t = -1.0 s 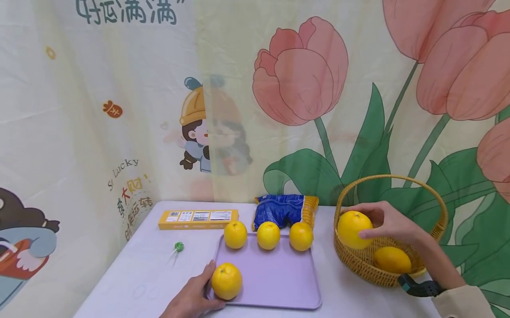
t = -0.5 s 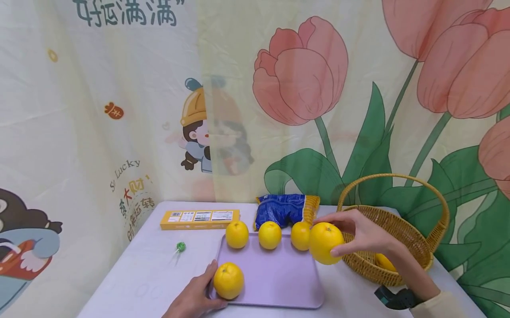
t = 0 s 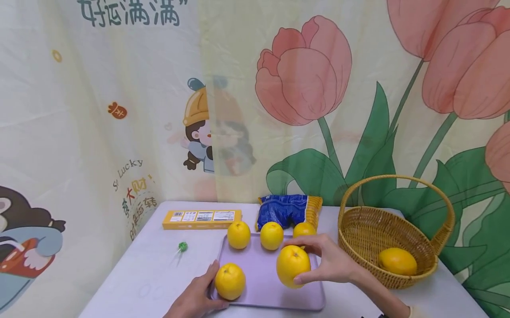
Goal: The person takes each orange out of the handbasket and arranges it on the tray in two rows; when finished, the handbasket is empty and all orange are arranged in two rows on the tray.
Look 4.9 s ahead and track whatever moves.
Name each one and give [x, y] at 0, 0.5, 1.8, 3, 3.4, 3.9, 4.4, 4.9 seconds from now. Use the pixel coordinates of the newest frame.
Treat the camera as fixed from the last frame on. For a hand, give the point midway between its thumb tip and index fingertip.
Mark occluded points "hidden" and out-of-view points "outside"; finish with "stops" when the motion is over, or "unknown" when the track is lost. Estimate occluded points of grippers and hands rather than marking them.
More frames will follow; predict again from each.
orange: [293, 266] [276, 276] [272, 280] stops
orange: [398, 262] [398, 262] [398, 262] [398, 262] [385, 241] [367, 235] [357, 232] [353, 233]
right hand: [287, 263] [269, 273] [267, 275] unknown

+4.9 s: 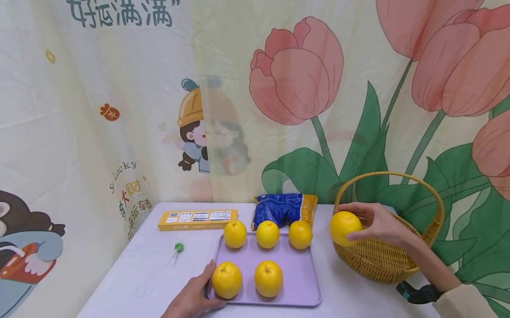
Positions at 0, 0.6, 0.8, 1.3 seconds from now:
orange: [346, 228] [329, 251] [321, 260] [308, 271]
right hand: [341, 223] [323, 245] [315, 254] [303, 265]

